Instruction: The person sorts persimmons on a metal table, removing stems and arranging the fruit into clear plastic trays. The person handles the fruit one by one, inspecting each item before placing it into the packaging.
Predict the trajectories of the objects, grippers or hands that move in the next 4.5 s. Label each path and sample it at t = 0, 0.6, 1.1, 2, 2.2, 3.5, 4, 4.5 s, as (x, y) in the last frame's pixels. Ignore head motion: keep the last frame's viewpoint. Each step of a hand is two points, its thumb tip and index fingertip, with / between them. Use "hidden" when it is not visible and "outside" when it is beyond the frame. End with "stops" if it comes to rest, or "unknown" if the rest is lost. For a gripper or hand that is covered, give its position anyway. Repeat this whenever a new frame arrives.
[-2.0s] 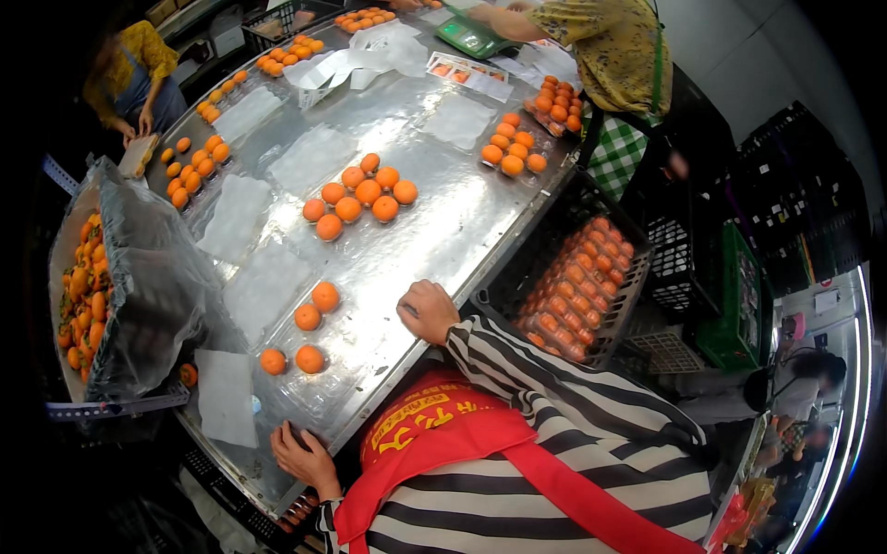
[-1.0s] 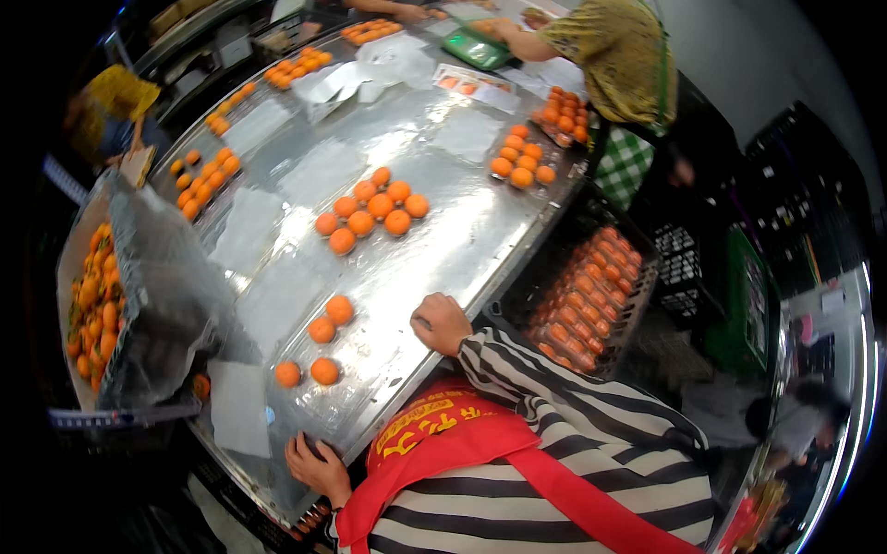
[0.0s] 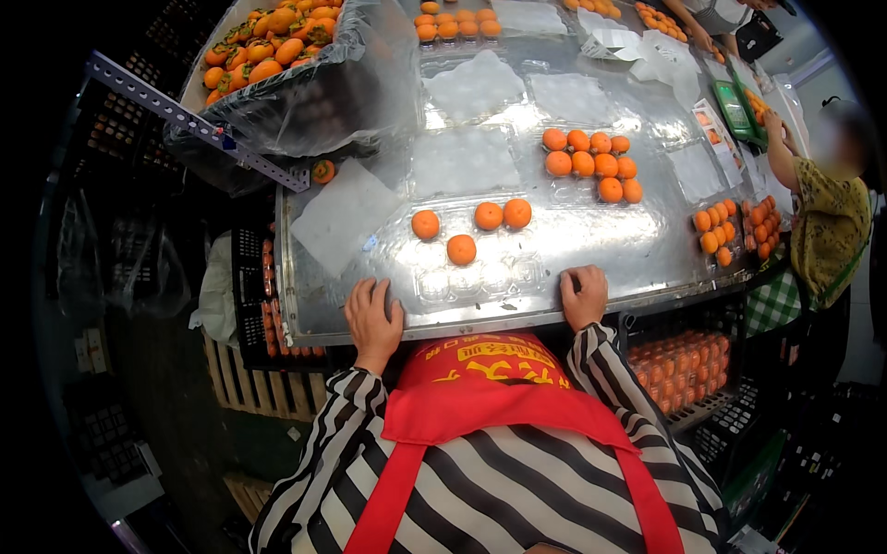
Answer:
left hand: (394, 304)/(384, 282) (393, 302)/(383, 280) (414, 274)/(402, 249) (497, 218)/(499, 182) (497, 216)/(493, 176) (387, 119)/(369, 79) (514, 231)/(523, 202) (523, 215)/(530, 185)

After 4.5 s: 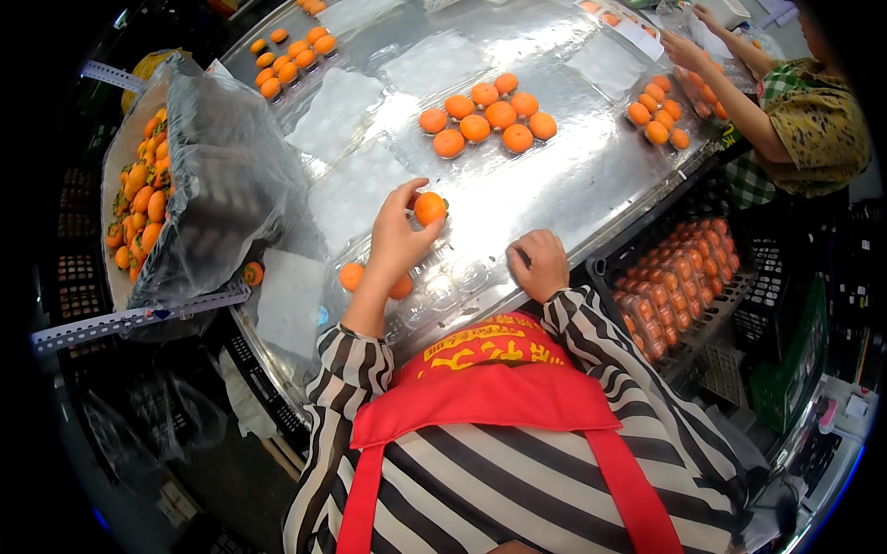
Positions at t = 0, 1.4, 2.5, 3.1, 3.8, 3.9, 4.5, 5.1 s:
orange persimmon: (474, 127) (474, 127) (475, 130) (485, 116) (457, 192) (442, 202) stops
left hand: (435, 218)/(427, 185) (465, 156)/(466, 122) (473, 142)/(480, 106) (484, 135)/(476, 88) (460, 212)/(460, 146) (448, 220)/(443, 155) (441, 219)/(432, 155) (443, 225)/(426, 164)
right hand: (512, 252)/(515, 252) (502, 269)/(505, 268) (502, 270)/(504, 269) (504, 267)/(506, 266) (466, 190)/(450, 168) (453, 202)/(436, 173) (443, 202)/(428, 172) (442, 187)/(423, 179)

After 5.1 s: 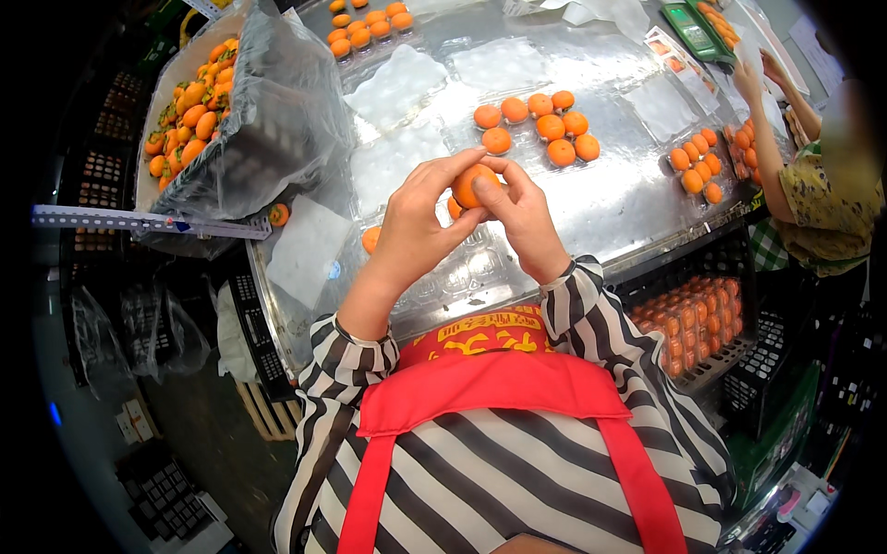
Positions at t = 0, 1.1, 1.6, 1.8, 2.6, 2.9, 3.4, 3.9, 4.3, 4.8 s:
orange persimmon with green calyx: (457, 206) (461, 209) (484, 178) (497, 175) (500, 178) (482, 187) (474, 190) stops
orange persimmon: (475, 186) (385, 220) (415, 222) (432, 216) stops
left hand: (475, 209)/(475, 148) (390, 231)/(376, 195) (420, 235)/(412, 196) (432, 233)/(432, 194) (453, 214)/(450, 199) (477, 208)/(466, 170) (474, 210)/(465, 173) (470, 210)/(465, 177) (468, 214)/(464, 176) (469, 218)/(467, 176)
right hand: (484, 173)/(468, 164) (467, 218)/(448, 196) (506, 164)/(479, 160) (526, 159)/(486, 169) (532, 165)/(486, 174) (510, 176)/(476, 177) (496, 191)/(475, 174) (484, 204)/(478, 173) (475, 220)/(481, 174) (475, 224)/(487, 171)

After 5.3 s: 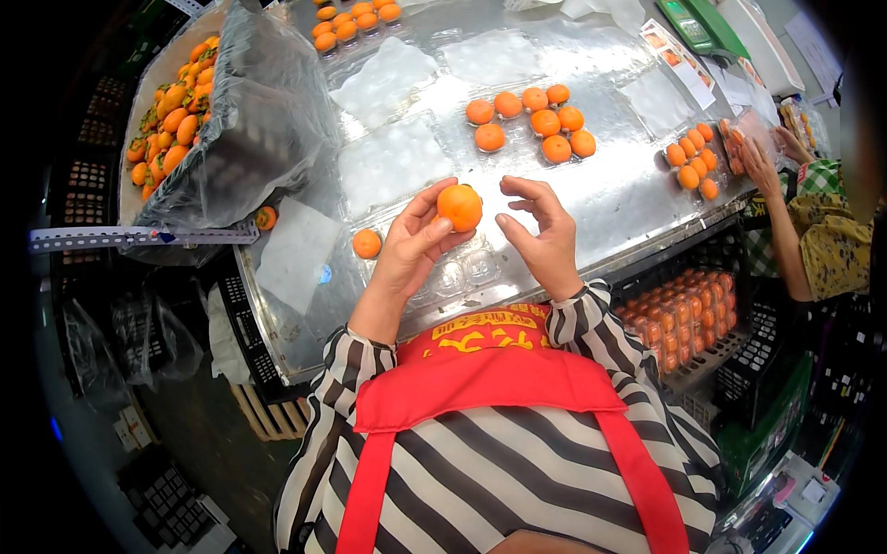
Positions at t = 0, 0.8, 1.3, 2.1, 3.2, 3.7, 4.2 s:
orange persimmon with green calyx: (459, 208) (467, 211) (469, 213) (536, 135) (515, 129) stops
left hand: (447, 218)/(453, 182) (459, 231)/(458, 190) (465, 225)/(457, 193) (438, 213)/(433, 192) (335, 259)/(329, 246) (370, 263)/(360, 228) (369, 257)/(359, 222)
right hand: (499, 219)/(504, 180) (473, 229)/(480, 195) (468, 243)/(465, 203) (528, 155)/(528, 118) (523, 142)/(501, 115) (531, 144)/(521, 115) (525, 165)/(519, 140)

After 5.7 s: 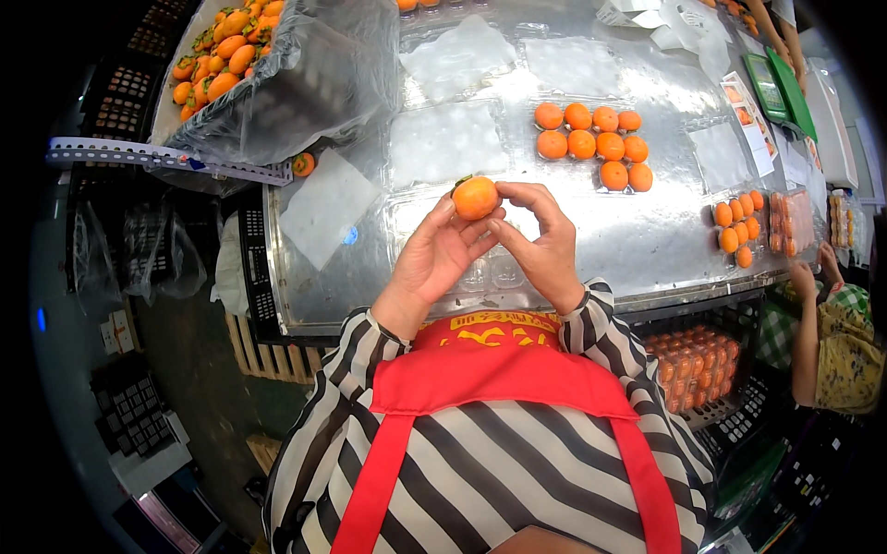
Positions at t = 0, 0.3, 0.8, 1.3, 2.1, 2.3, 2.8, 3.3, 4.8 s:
orange persimmon with green calyx: (474, 198) (473, 197) (500, 198) (492, 206) (495, 207) (494, 209) (493, 212) (493, 212) (352, 132)
left hand: (444, 199)/(475, 186) (440, 196)/(481, 189) (460, 201)/(494, 206) (496, 233)/(483, 183) (497, 231)/(489, 192) (494, 232)/(489, 188) (494, 234)/(495, 192) (493, 234)/(494, 192) (373, 150)/(344, 114)
right hand: (494, 224)/(498, 188) (497, 225)/(504, 185) (497, 224)/(505, 175) (514, 211)/(494, 205) (515, 206)/(502, 190) (512, 206)/(500, 190) (509, 209)/(496, 194) (516, 209)/(496, 192) (546, 223)/(536, 211)

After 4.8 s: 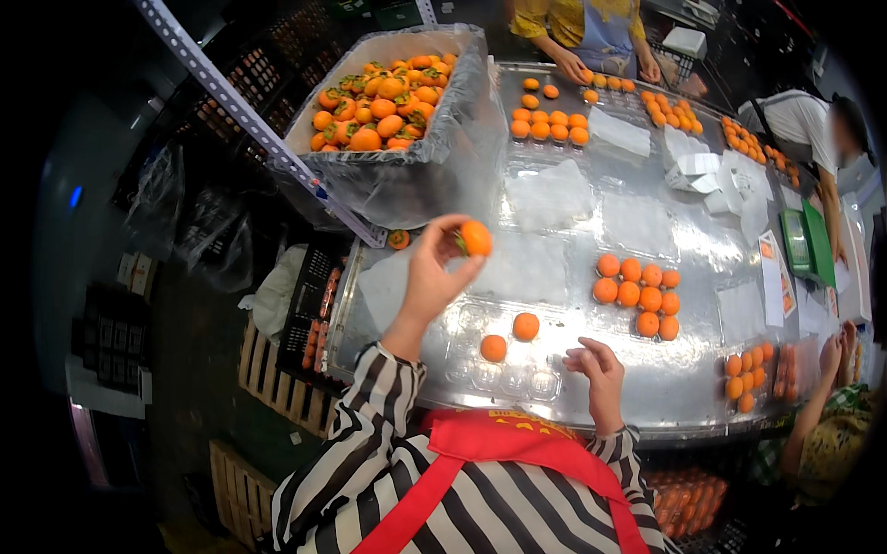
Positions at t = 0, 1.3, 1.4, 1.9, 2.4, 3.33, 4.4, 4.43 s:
closed clear plastic box of persimmons: (659, 492) (659, 492) (659, 492) (659, 492) (621, 520) (629, 508) (589, 448) (588, 447)
left hand: (480, 257)/(466, 220) (431, 228)/(422, 195) (464, 292)/(463, 260) (482, 352)/(493, 329) (481, 348)/(496, 323) (483, 358)/(497, 326) (551, 437)/(567, 409) (551, 435)/(567, 409)
right hand: (585, 351)/(579, 340) (598, 384)/(596, 372) (603, 388)/(600, 378) (583, 425)/(585, 411) (618, 515)/(625, 513) (645, 529)/(648, 530) (653, 469)/(665, 438) (646, 471)/(658, 438)

